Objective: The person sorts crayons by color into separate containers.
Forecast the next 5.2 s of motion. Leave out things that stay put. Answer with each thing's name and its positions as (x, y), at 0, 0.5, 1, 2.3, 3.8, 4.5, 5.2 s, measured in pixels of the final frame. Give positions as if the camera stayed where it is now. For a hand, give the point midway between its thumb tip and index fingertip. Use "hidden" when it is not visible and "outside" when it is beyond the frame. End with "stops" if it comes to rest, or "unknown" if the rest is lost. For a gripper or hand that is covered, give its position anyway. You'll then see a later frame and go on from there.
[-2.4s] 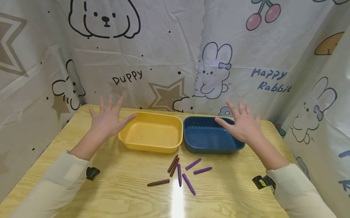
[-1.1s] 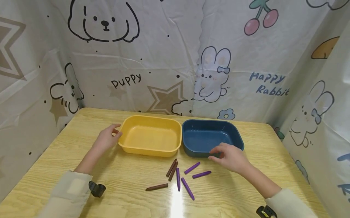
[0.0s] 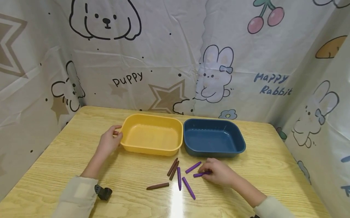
purple crayon: (202, 174) (202, 168) (194, 155) (165, 139) (157, 143) stops
right hand: (200, 173) (199, 167) (193, 156) (166, 140) (164, 135) (174, 143) (185, 160)

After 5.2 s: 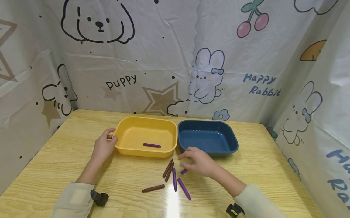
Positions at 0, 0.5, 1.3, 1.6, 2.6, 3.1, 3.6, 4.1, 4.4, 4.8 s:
purple crayon: (185, 171) (188, 168) (189, 170) (190, 168) (178, 151) (172, 145) (166, 140) (159, 138) (158, 136) (156, 138)
right hand: (180, 161) (187, 167) (187, 169) (188, 167) (177, 151) (171, 146) (165, 141) (159, 138) (158, 137) (156, 136)

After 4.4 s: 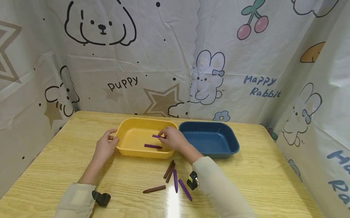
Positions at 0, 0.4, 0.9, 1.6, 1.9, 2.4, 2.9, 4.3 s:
purple crayon: (185, 190) (185, 190) (185, 190) (185, 190) (185, 190) (185, 190) (185, 190) (188, 169)
right hand: (159, 138) (157, 137) (162, 137) (173, 149) (177, 156) (182, 175) (182, 182) (186, 168)

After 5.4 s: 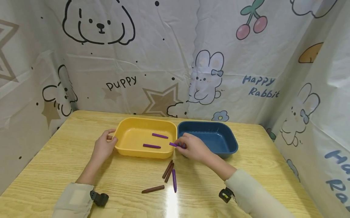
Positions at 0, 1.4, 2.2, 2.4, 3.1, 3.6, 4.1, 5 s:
purple crayon: (177, 145) (160, 136) (156, 136) (158, 141) stops
right hand: (175, 146) (160, 137) (156, 136) (156, 136) (158, 138) (159, 142) (164, 145) (176, 158)

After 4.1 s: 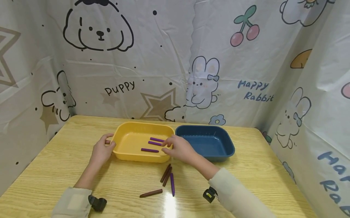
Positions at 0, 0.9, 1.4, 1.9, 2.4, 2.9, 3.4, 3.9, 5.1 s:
purple crayon: (172, 185) (172, 185) (172, 185) (172, 185) (172, 184) (173, 184) (177, 177) (178, 177) (179, 161)
right hand: (162, 148) (173, 161) (176, 170) (173, 176) (171, 176) (171, 177) (176, 177) (176, 177) (177, 161)

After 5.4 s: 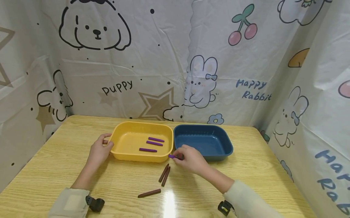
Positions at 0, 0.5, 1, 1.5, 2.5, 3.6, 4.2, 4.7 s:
purple crayon: (175, 157) (172, 152) (167, 149) (163, 144) (155, 140) (151, 145) stops
right hand: (173, 157) (170, 152) (165, 149) (162, 145) (154, 141) (157, 138) (164, 136) (177, 132)

